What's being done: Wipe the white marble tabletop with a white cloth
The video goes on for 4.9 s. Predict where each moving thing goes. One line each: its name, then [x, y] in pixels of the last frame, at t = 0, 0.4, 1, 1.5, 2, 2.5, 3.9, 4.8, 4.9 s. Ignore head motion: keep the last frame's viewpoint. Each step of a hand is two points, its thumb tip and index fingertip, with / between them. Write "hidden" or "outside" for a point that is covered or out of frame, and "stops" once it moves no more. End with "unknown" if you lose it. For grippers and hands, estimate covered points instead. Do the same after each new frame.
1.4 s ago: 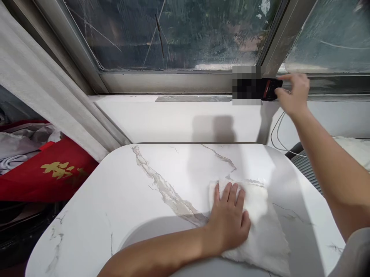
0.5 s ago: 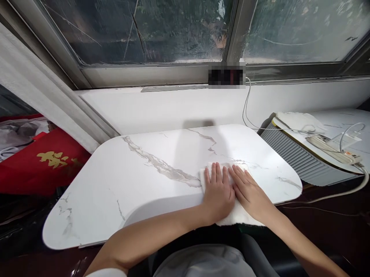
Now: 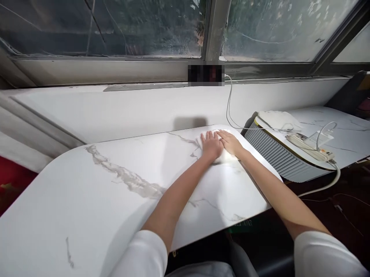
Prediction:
white cloth: [220, 149] [227, 140] [254, 189] [220, 157] [202, 137] [209, 171] [179, 145] [162, 194] [156, 178]
left hand: [219, 139]/[215, 132] [228, 134]/[222, 127] [261, 184]/[251, 166] [218, 149]/[216, 140] [203, 129]/[202, 124] [212, 163]/[209, 152] [177, 139]/[177, 133] [160, 182]/[162, 167] [154, 167]/[156, 156]
right hand: [221, 138]/[216, 132] [229, 134]/[223, 128] [261, 185]/[253, 167] [222, 148]/[217, 141] [207, 129]/[203, 125] [215, 164]/[210, 153] [181, 139]/[178, 134] [163, 186]/[161, 170] [159, 170]/[157, 158]

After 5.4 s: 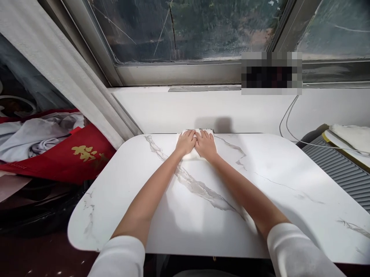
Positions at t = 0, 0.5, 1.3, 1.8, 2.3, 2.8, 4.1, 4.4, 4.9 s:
white cloth: [195, 145] [192, 178] [171, 164] [171, 144] [151, 187] [125, 207] [117, 201] [116, 211] [161, 148]
left hand: [193, 137]/[195, 131] [190, 171]/[192, 159] [168, 156]/[171, 148] [168, 138]/[171, 133] [146, 180]/[152, 167] [119, 197]/[127, 180] [111, 191]/[122, 174] [113, 202]/[124, 183] [158, 141]/[162, 137]
right hand: [197, 139]/[196, 133] [193, 176]/[192, 161] [172, 161]/[171, 150] [172, 142]/[170, 135] [148, 189]/[150, 170] [118, 209]/[123, 184] [109, 200]/[117, 179] [108, 215]/[116, 190] [159, 144]/[161, 136]

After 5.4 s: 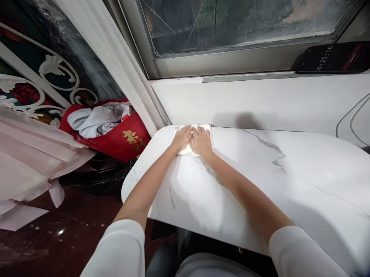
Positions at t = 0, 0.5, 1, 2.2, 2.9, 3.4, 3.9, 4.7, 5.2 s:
white cloth: [193, 140] [202, 200] [213, 178] [252, 205] [259, 159] [260, 142] [300, 201] [297, 153] [307, 158]
left hand: [191, 133]/[194, 128] [201, 189]/[202, 172] [212, 171]/[213, 159] [255, 193]/[255, 175] [262, 149]/[261, 141] [262, 135]/[260, 128] [310, 193]/[301, 174] [304, 145]/[301, 137] [314, 150]/[308, 140]
right hand: [193, 137]/[194, 128] [206, 199]/[202, 177] [217, 178]/[214, 162] [258, 203]/[254, 180] [265, 154]/[261, 142] [265, 139]/[260, 129] [310, 203]/[301, 178] [306, 150]/[299, 139] [315, 155]/[307, 143]

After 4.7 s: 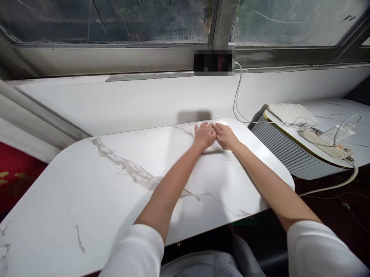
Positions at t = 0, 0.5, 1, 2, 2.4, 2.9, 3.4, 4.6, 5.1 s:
white cloth: [212, 137] [218, 139] [263, 186] [232, 131] [244, 160] [235, 170] [207, 132] [202, 170] [188, 134]
left hand: [213, 130]/[212, 124] [219, 132]/[217, 125] [273, 176]/[264, 160] [232, 124]/[231, 119] [245, 153]/[244, 143] [237, 164]/[237, 153] [207, 124]/[207, 120] [203, 161]/[203, 150] [186, 126]/[187, 122]
right hand: [215, 133]/[212, 125] [220, 136]/[216, 128] [273, 183]/[264, 167] [236, 127]/[230, 122] [249, 161]/[244, 149] [242, 171]/[236, 158] [211, 128]/[207, 122] [207, 167]/[204, 154] [190, 129]/[187, 123]

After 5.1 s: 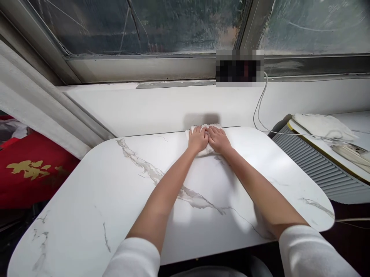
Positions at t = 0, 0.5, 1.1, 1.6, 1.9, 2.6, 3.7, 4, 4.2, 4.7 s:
white cloth: [206, 140] [205, 177] [195, 190] [186, 143] [184, 153] [172, 210] [155, 183] [136, 236] [134, 225] [134, 158]
left hand: [206, 132]/[206, 128] [206, 167]/[207, 156] [196, 179]/[198, 165] [183, 135]/[184, 129] [182, 145]/[183, 137] [168, 196]/[171, 178] [150, 173]/[154, 162] [131, 222]/[137, 197] [126, 211]/[133, 190] [130, 148]/[136, 142]
right hand: [210, 136]/[206, 129] [210, 174]/[207, 158] [200, 185]/[195, 168] [186, 139]/[184, 131] [186, 149]/[183, 139] [175, 206]/[169, 185] [154, 180]/[154, 163] [132, 234]/[134, 203] [128, 222]/[132, 193] [131, 152]/[135, 141]

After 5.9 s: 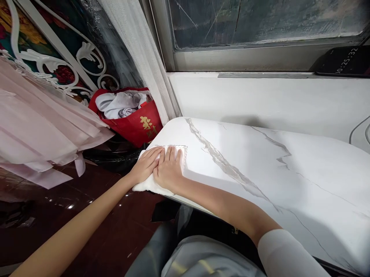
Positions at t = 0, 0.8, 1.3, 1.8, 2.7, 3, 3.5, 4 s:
white cloth: [160, 168] [182, 131] [181, 130] [163, 165] [193, 130] [194, 129] [187, 166] [198, 167]
left hand: [158, 158]/[163, 149] [182, 122]/[186, 119] [181, 122]/[185, 119] [161, 155]/[168, 147] [193, 121]/[196, 120] [194, 120]/[198, 118] [186, 156]/[191, 147] [197, 157]/[200, 148]
right hand: [156, 165]/[163, 149] [181, 125]/[186, 118] [181, 125]/[185, 118] [160, 162]/[166, 147] [193, 124]/[195, 119] [195, 124]/[197, 118] [187, 161]/[190, 147] [201, 161]/[198, 150]

